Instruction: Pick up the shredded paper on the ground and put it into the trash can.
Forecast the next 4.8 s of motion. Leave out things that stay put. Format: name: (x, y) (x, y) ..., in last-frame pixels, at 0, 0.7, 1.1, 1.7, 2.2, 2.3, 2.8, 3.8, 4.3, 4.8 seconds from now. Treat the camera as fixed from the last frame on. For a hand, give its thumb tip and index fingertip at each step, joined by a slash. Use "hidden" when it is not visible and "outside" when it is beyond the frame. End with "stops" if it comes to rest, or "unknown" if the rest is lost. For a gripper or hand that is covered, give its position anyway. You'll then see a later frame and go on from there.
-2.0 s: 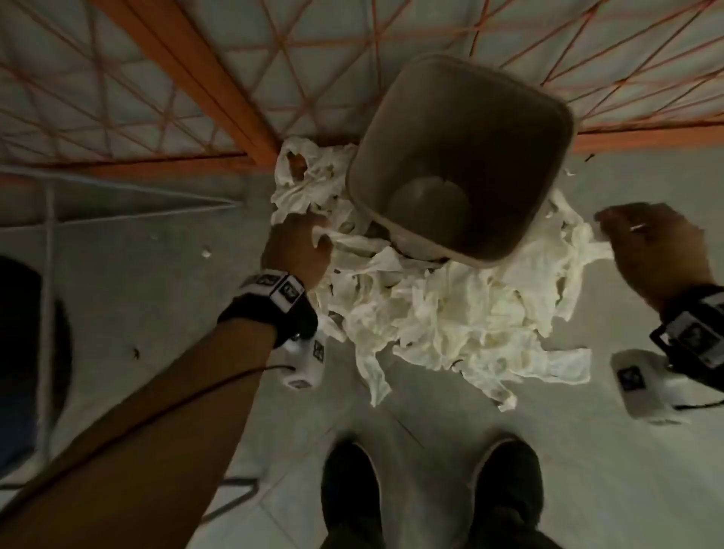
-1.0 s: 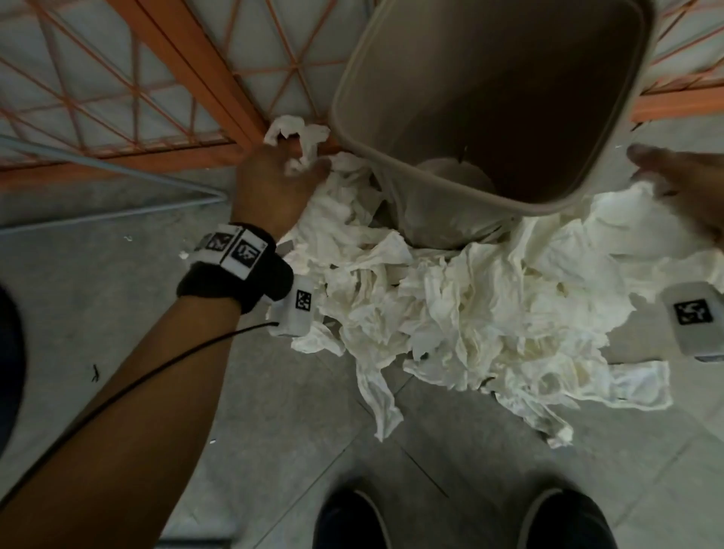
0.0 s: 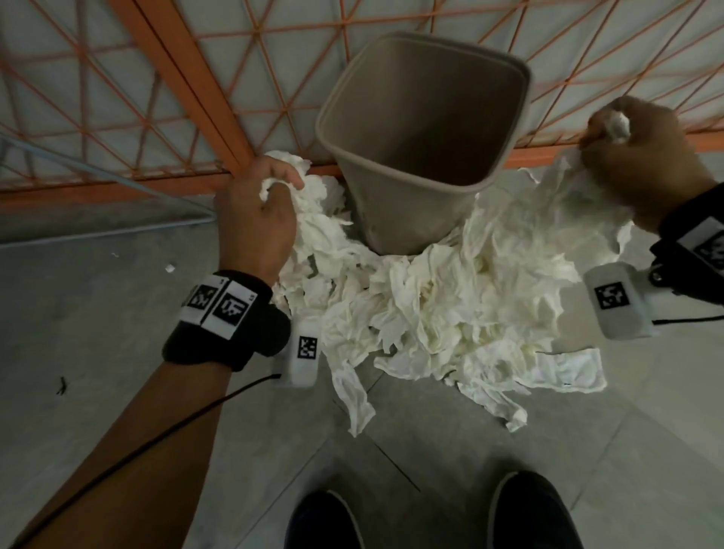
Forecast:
bunch of white shredded paper: (583, 192) outside (408, 162) (408, 162) (408, 162) (408, 162) (408, 162) hidden hidden hidden
bunch of white shredded paper: hidden hidden hidden (287, 197) (299, 196) (298, 193) (288, 203) outside (429, 151) (429, 151)
left hand: (278, 191)/(302, 182) outside outside/(388, 12) (324, 231)/(322, 215) (313, 199)/(294, 185) (319, 209)/(302, 189) (305, 192)/(296, 182) outside (444, 107)/(444, 85) (298, 188)/(293, 172)
right hand: (592, 153)/(589, 142) outside (502, 24)/(475, 10) (478, 266)/(487, 223) (475, 233)/(487, 254) (486, 246)/(495, 254) (529, 212)/(508, 216) outside (479, 17)/(466, 29) (509, 171)/(496, 172)

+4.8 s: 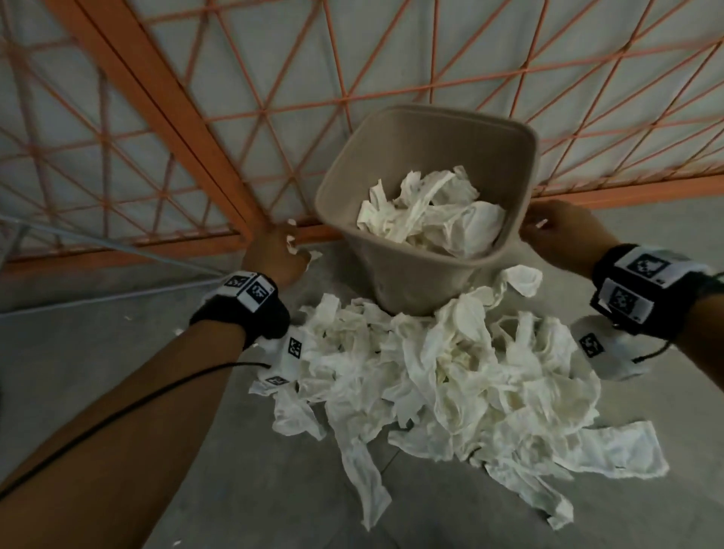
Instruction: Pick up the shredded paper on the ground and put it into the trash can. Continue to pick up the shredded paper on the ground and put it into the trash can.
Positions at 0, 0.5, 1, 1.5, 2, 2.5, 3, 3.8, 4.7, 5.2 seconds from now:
bunch of white shredded paper: hidden hidden (395, 354) (395, 377) (406, 380) (429, 388) (438, 389) (460, 126) (414, 175) (433, 199)
left hand: (305, 249)/(300, 233) (307, 280)/(305, 269) (325, 295)/(303, 315) (324, 350)/(323, 344) (341, 377)/(347, 359) (403, 431)/(402, 401) (399, 444)/(404, 412) (522, 94)/outside (448, 230)/(434, 147) (308, 431)/(297, 345)
right hand: (524, 226)/(510, 226) (505, 281)/(499, 267) (532, 282)/(511, 287) (461, 340)/(468, 341) (456, 319)/(455, 322) (476, 352)/(457, 346) (494, 404)/(497, 404) outside/(490, 29) (447, 194)/(430, 177) (358, 339)/(342, 352)

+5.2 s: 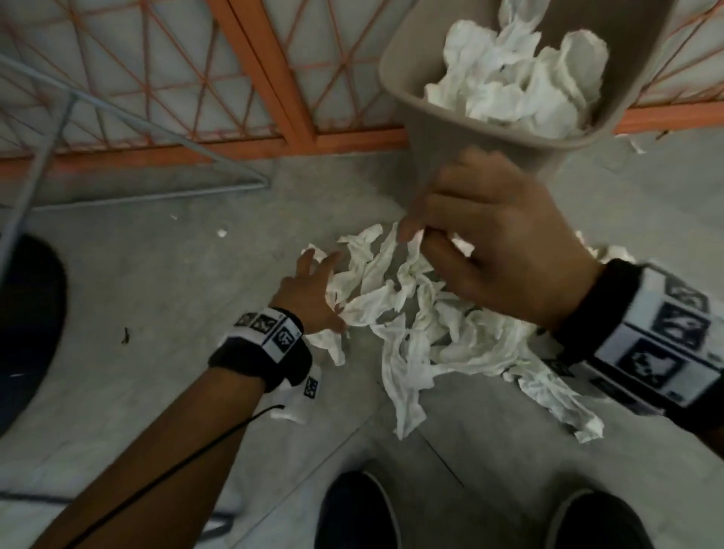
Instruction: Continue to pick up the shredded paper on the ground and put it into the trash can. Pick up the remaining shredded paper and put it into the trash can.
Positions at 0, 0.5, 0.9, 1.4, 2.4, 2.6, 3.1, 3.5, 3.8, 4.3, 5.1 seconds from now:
bunch of white shredded paper: (373, 294) (380, 298) (412, 316) (454, 336) (482, 300) (499, 297) outside (545, 47) (529, 38) (537, 91) (537, 91)
bunch of white shredded paper: (583, 297) (583, 297) (583, 297) (583, 297) (583, 297) (583, 297) (583, 297) (583, 297) (583, 297) (583, 297) (594, 346)
left hand: (346, 332)/(339, 252) (355, 300)/(366, 275) (377, 290)/(375, 281) (431, 355)/(421, 333) (460, 274)/(453, 276) (503, 275)/(503, 219) outside (558, 45)/outside (542, 67)/outside (553, 24)/(566, 21) (501, 340)/(505, 312)
right hand: (426, 216)/(405, 232) (400, 308)/(392, 278) (433, 283)/(432, 280) (467, 308)/(469, 277) (494, 265)/(508, 271) (490, 241)/(489, 238) outside (569, 1)/(589, 14) (533, 20)/(552, 38) outside (558, 206)/(548, 185)

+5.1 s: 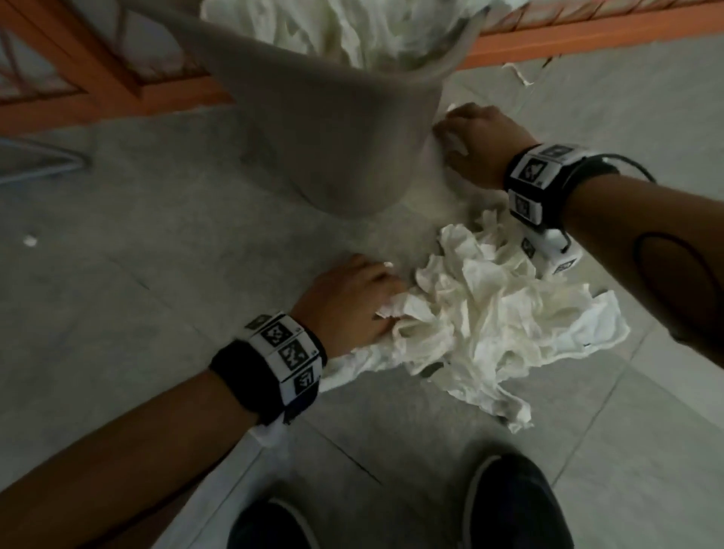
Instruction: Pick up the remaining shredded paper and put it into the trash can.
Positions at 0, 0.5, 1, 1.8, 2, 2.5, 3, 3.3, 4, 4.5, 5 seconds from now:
bunch of white shredded paper: (492, 317) (450, 302) (453, 311) (430, 284) (445, 275) (452, 269) (454, 287) (443, 288) (391, 300) hidden outside
left hand: (401, 324)/(404, 290) (345, 274)/(368, 254) (344, 265)/(344, 246) (358, 280)/(368, 248) (370, 276)/(390, 244) (424, 264)/(394, 243) (419, 264)/(440, 233) (423, 254)/(415, 230) (410, 255)/(406, 181) unknown
right hand: (449, 156)/(437, 131) (477, 171)/(472, 170) (488, 178)/(477, 145) (509, 116)/(496, 118) (531, 98)/(528, 74) (534, 74)/(533, 93) (480, 255)/(478, 255) (471, 258)/(474, 256) (415, 268)/(394, 247) unknown

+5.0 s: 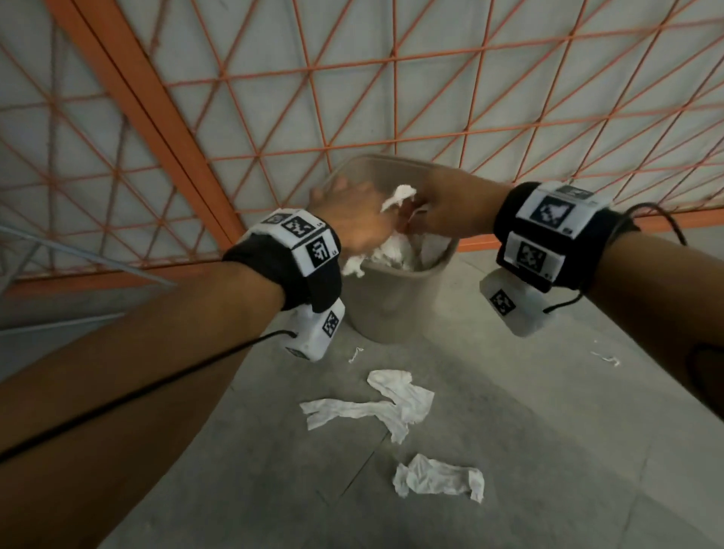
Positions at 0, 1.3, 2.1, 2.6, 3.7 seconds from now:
bunch of white shredded paper: (394, 235) (379, 235) (379, 235) (379, 235) hidden
long white paper scrap: (382, 405) (394, 401) (372, 360) (389, 374) (380, 243)
small crumpled paper scrap: (439, 479) (418, 480) (462, 405) (432, 382) (401, 249)
left hand: (394, 206)/(388, 206) (357, 429)/(375, 409) (358, 367)/(359, 346) (371, 380)/(377, 369) (379, 223)/(396, 229)
right hand: (399, 220)/(415, 222) (413, 499)/(397, 461) (454, 413)/(443, 414) (425, 390)/(410, 384) (406, 259)/(403, 252)

